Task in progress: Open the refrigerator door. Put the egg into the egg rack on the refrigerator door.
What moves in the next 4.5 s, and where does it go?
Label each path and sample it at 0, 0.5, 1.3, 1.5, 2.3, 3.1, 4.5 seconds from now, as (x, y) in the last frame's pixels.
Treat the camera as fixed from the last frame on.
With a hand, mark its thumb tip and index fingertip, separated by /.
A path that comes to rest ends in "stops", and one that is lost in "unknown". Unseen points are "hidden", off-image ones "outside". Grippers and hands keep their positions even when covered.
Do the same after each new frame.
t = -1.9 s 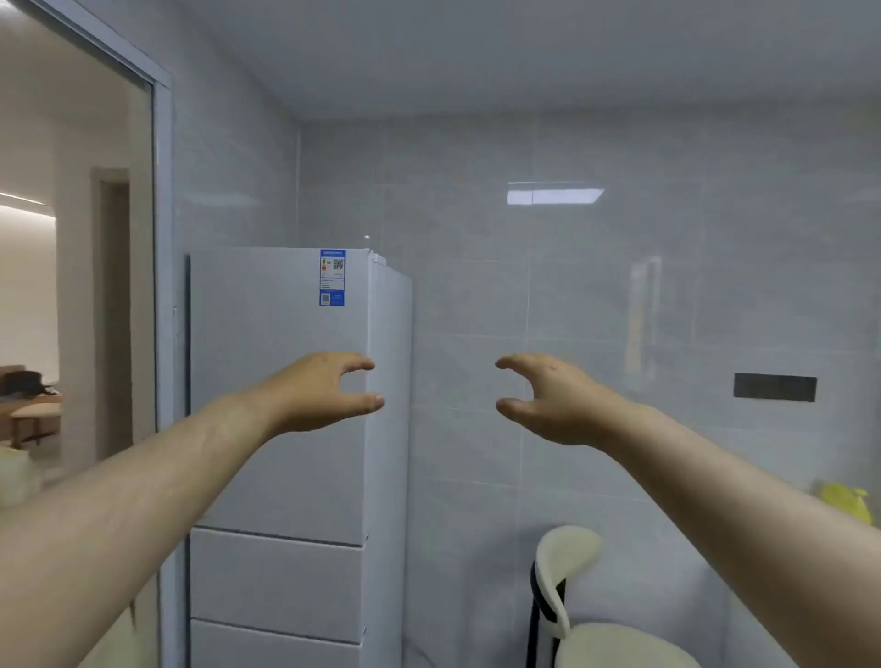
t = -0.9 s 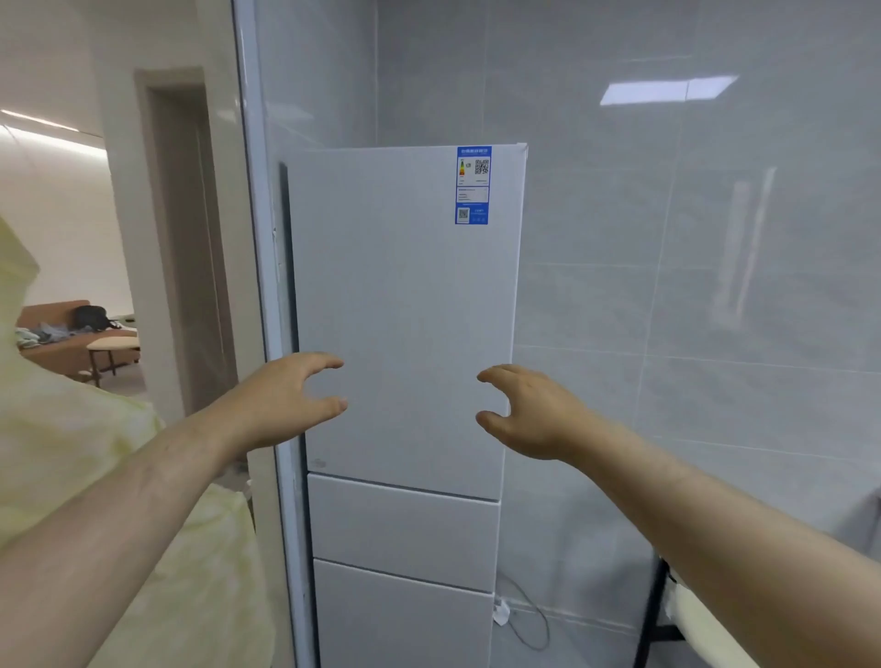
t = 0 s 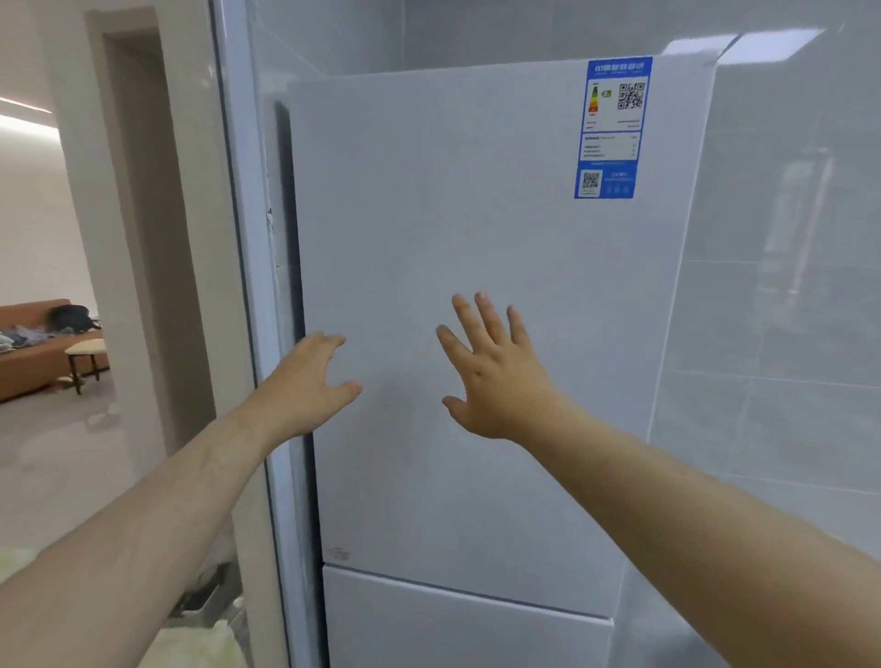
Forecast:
white upper refrigerator door: (482, 344) (459, 319) (470, 332) (457, 346) (492, 429) outside outside
left hand: (360, 381)/(340, 332) (360, 328)/(312, 311) (354, 333)/(318, 324) (343, 347)/(295, 337) (244, 502)/(298, 537) outside outside
right hand: (441, 393)/(443, 319) (471, 390)/(478, 305) (472, 392)/(482, 313) (467, 398)/(483, 318) (423, 450)/(455, 324) unknown

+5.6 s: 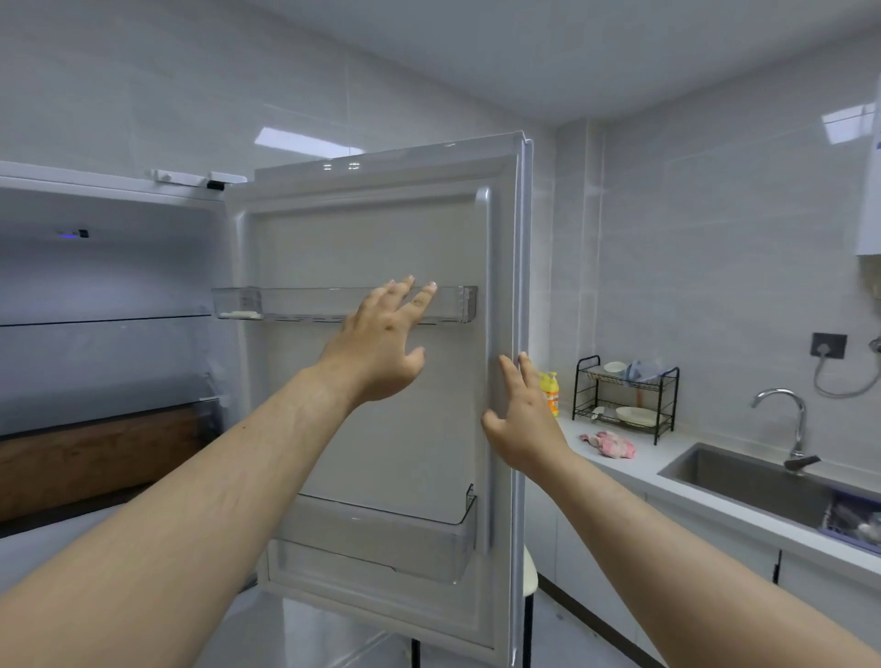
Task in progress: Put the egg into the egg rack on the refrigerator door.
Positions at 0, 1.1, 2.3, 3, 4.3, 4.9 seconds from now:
white upper refrigerator door: (385, 399) (485, 488) hidden hidden hidden hidden
left hand: (420, 344)/(428, 278) (722, 596)/(737, 560) unknown
right hand: (492, 413)/(503, 355) outside unknown

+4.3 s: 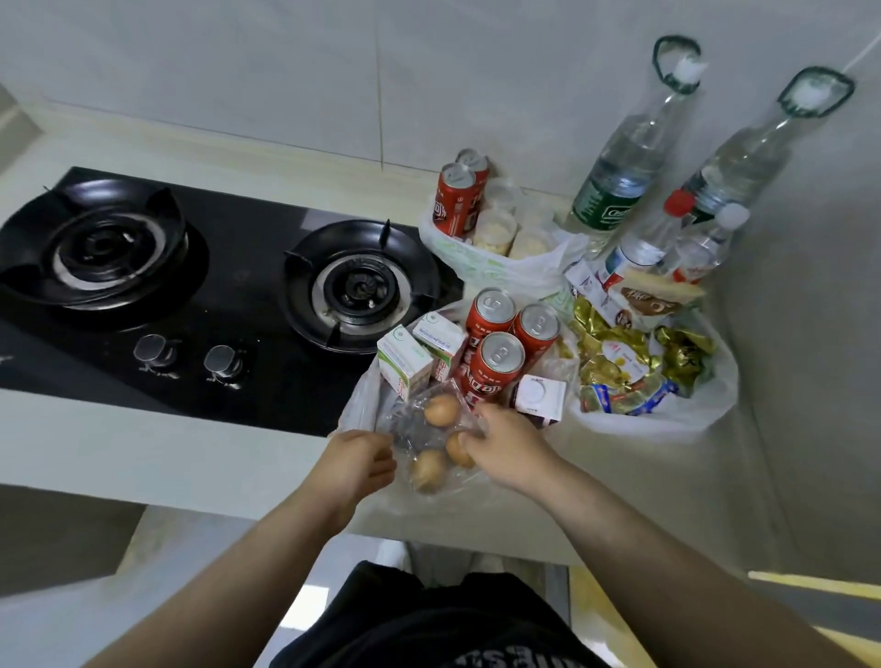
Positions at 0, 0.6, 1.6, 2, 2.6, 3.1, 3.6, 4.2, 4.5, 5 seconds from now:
clear plastic egg carton: (431, 438) (429, 438) (400, 317) (428, 369) (436, 428) (450, 405) (461, 412) (446, 384) (434, 346) (400, 351)
brown egg: (442, 410) (440, 409) (410, 295) (430, 322) (468, 375) (479, 346) (482, 351) (485, 357) (427, 316) (361, 324)
brown egg: (461, 449) (464, 442) (440, 342) (446, 388) (460, 484) (461, 446) (471, 449) (463, 431) (418, 381) (377, 398)
light brown egg: (428, 470) (428, 474) (374, 358) (417, 393) (399, 430) (412, 399) (424, 400) (393, 387) (341, 360) (282, 407)
left hand: (390, 448)/(389, 446) (389, 452)/(392, 450) (346, 283)/(439, 293) (435, 332)/(496, 335) (433, 377)/(487, 384) (437, 355)/(497, 375) (432, 352)/(495, 376) (409, 342)/(505, 376) (334, 297)/(442, 302) (253, 348)/(381, 326)
right hand: (463, 434)/(467, 432) (441, 445)/(456, 421) (393, 360)/(427, 276) (377, 447)/(352, 245) (391, 464)/(391, 351) (402, 353)/(428, 331) (415, 332)/(457, 338) (468, 268)/(475, 305) (509, 235)/(500, 256) (555, 273)/(491, 245)

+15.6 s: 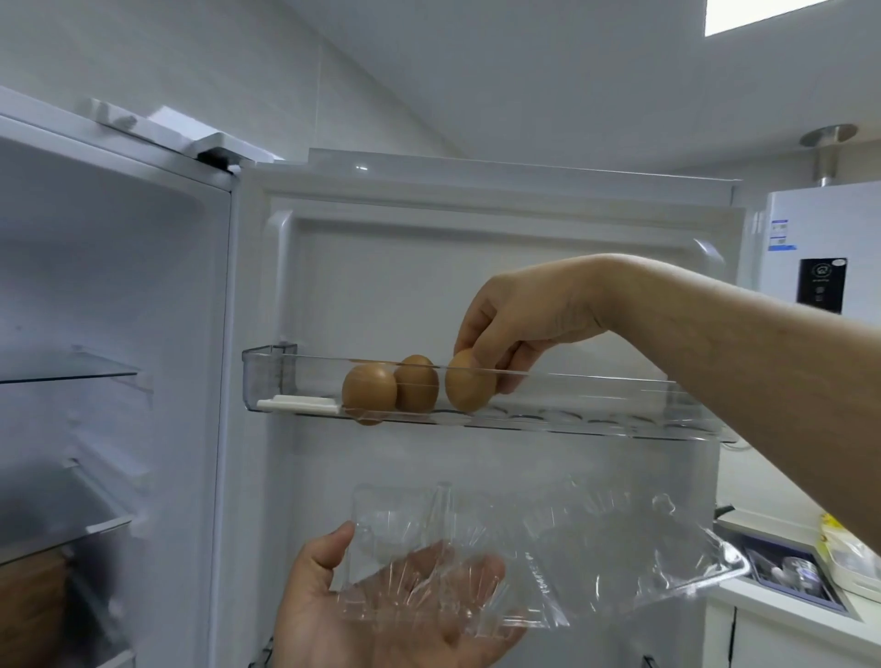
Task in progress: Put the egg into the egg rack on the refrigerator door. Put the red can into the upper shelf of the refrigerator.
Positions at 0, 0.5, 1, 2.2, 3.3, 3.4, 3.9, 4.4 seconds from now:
clear plastic egg carton: hidden hidden (499, 564) outside hidden hidden hidden hidden
light brown egg: (471, 380) (452, 397) (448, 397) hidden hidden hidden hidden hidden
right hand: (473, 372)/(463, 375) (455, 383)/(448, 385) (605, 337)/(586, 319) outside unknown

